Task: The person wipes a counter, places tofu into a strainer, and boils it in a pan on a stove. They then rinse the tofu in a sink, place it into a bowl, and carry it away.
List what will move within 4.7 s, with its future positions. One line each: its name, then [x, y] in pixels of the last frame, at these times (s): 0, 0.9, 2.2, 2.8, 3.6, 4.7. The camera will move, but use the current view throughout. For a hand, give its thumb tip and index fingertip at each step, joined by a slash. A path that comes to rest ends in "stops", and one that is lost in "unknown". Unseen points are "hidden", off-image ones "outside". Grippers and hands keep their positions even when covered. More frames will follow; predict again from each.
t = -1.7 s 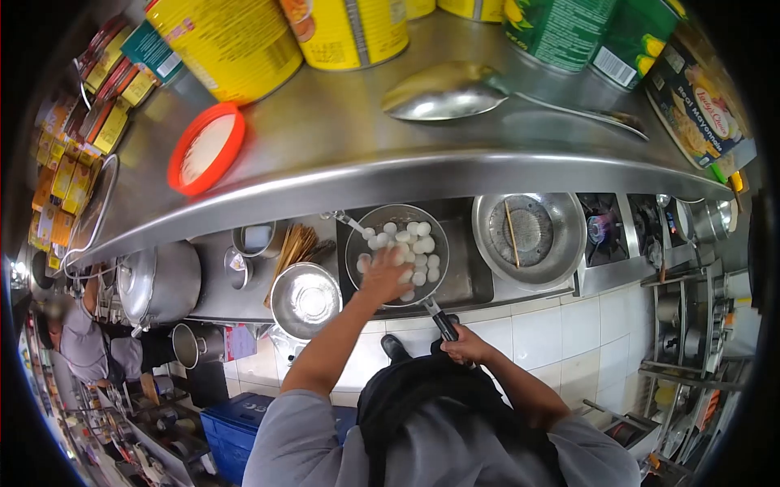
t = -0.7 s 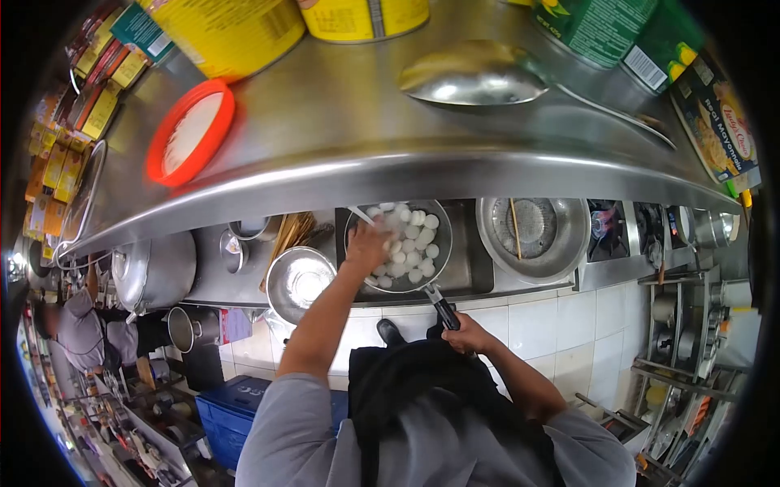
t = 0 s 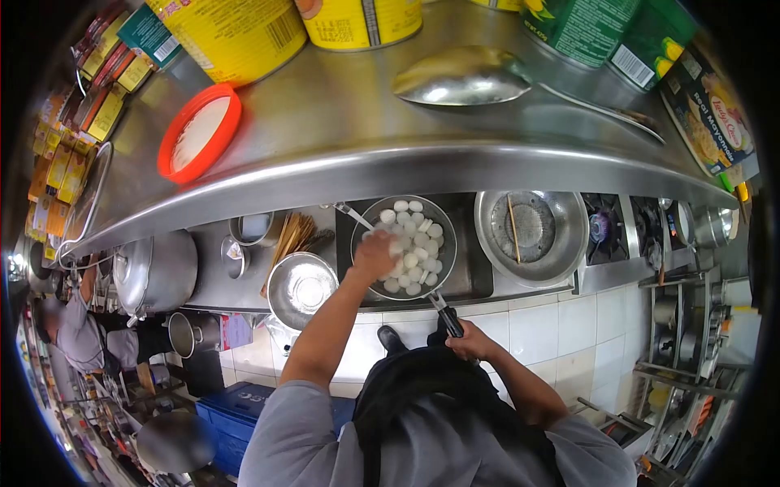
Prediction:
frying pan with black handle: [403, 247] [405, 243] [406, 241] [407, 244] [418, 231] [425, 215]
medium steel bowl: [302, 291] [302, 291] [302, 291] [302, 291] [357, 249] [405, 242]
left hand: [402, 258]/[397, 233] [399, 266]/[395, 234] [419, 279]/[422, 253] [349, 238]/[352, 232] [338, 268]/[328, 260] [385, 265]/[378, 254]
right hand: [448, 342]/[454, 335] [448, 343]/[452, 336] [444, 342]/[452, 336] [446, 345]/[451, 336] [456, 338]/[461, 329] [492, 319]/[495, 306]

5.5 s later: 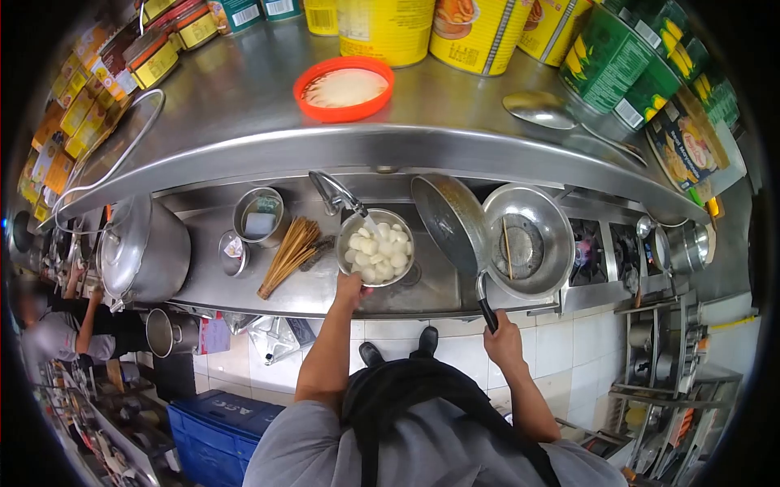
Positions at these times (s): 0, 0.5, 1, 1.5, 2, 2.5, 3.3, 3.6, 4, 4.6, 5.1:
frying pan with black handle: [451, 225] [413, 265] [418, 274] [417, 256] [398, 250] [408, 252] [403, 266] [402, 267] [413, 259] [413, 251] [406, 254]
medium steel bowl: [375, 248] [404, 241] [413, 239] [309, 281] [309, 288] stops
white tofu pieces: [378, 251] [405, 258] [414, 282] [417, 261] [398, 254] [411, 260] [418, 270] [410, 272] [418, 262] [417, 256] [408, 260]
left hand: [366, 275]/[361, 260] [375, 261]/[374, 232] [372, 260]/[378, 225] [310, 313]/[308, 306] [345, 276]/[342, 259] [404, 276]/[404, 252] [426, 276]/[429, 259] [419, 239]/[413, 233] [399, 271]/[411, 252] [420, 265]/[421, 246] [424, 250]/[412, 224]
right hand: [492, 327]/[499, 320] [446, 351]/[450, 345] [446, 356]/[451, 351] [447, 345]/[452, 340] [437, 342]/[442, 337] [442, 339]/[446, 333] [443, 336]/[446, 330] [443, 340]/[443, 335] [448, 342]/[451, 337] [446, 340]/[451, 335] [445, 346]/[449, 341]

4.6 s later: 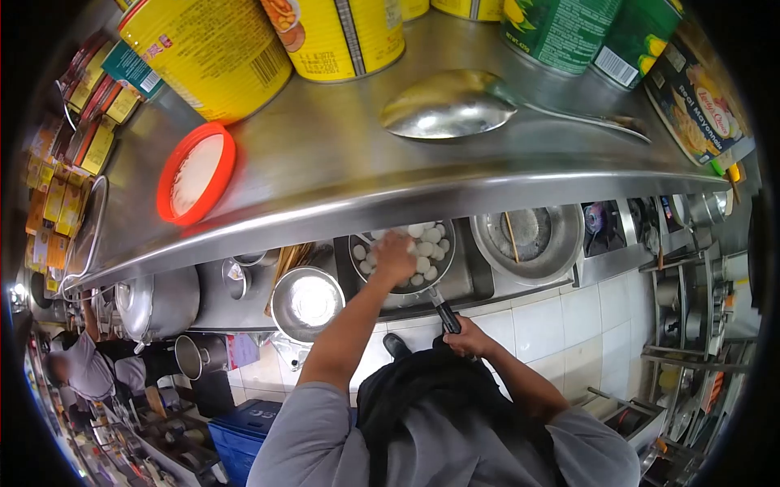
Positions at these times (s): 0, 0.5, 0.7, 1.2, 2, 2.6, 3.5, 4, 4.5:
frying pan with black handle: [402, 252] [396, 255] [402, 254] [400, 251] [418, 234] [428, 220] [459, 209] [441, 216] [476, 237]
medium steel bowl: [307, 304] [307, 304] [307, 304] [307, 304] [351, 285] [398, 255] [376, 282] [310, 298] [317, 295]
white tofu pieces: [412, 252] [402, 259] [413, 255] [400, 245] [413, 238] [402, 247] [377, 280] [312, 297] [330, 294]
left hand: [417, 262]/[415, 241] [418, 245]/[401, 221] [411, 276]/[412, 242] [409, 281]/[414, 266] [330, 310]/[318, 303] [387, 279]/[377, 272] [362, 307]/[358, 298] [286, 311]/[275, 306] [322, 200]/[334, 198]
right hand: [447, 341]/[454, 334] [447, 347]/[452, 340] [451, 346]/[457, 340] [449, 350]/[451, 343] [458, 344]/[464, 333] [479, 321]/[482, 309] [500, 324]/[506, 315] [498, 327]/[505, 322] [490, 378]/[492, 368]

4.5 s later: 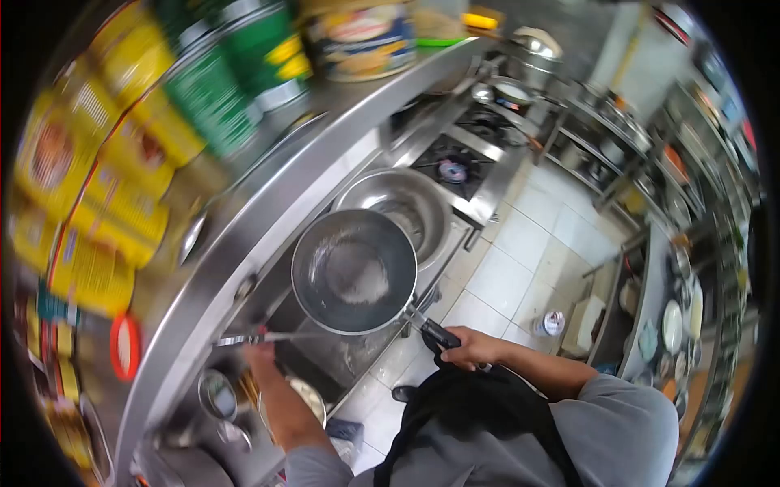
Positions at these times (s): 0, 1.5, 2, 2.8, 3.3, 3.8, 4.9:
frying pan with black handle: [355, 272] [591, 139] [599, 129] [502, 115] stops
grey cloth: hidden [522, 127] [517, 136] [458, 236] [482, 185] stops
left hand: [244, 333]/[251, 326] [522, 142]/[518, 135] [527, 150]/[523, 140] [472, 228]/[465, 234] [515, 177]/[513, 181] [490, 237]/[479, 233] [616, 195]/[614, 195]
right hand: [447, 355]/[444, 347] [610, 192]/[611, 192] [622, 175]/[623, 174] [548, 139]/[547, 138] [543, 129]/[540, 139] [604, 202]/[604, 208] [639, 263]/[631, 266]

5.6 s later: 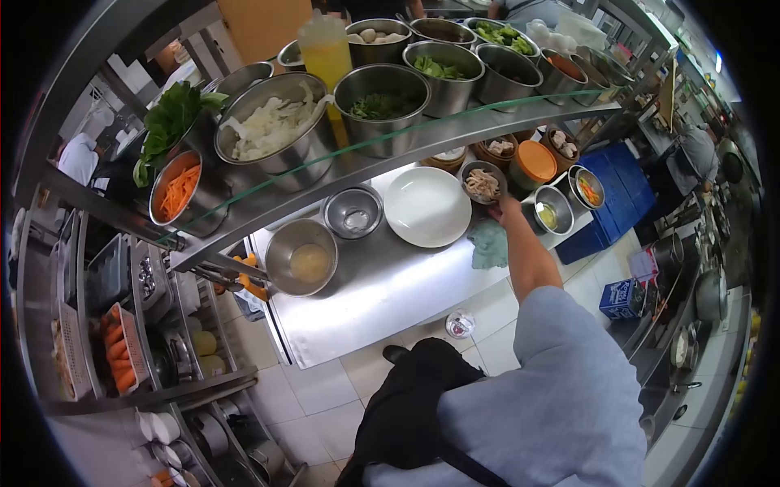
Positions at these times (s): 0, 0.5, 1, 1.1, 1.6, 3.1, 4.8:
small steel bowl of meat strips: [483, 184] [506, 199] [286, 426] [280, 467] outside outside hidden
small white seafood pieces: hidden hidden [287, 449] [287, 449] outside outside hidden
left hand: [357, 436]/[357, 435] [397, 450]/[400, 456] [313, 476]/[305, 476] outside outside outside unknown
right hand: [501, 193]/[501, 194] [513, 206]/[507, 200] [318, 410]/[309, 406] [307, 449]/[299, 447] outside outside unknown

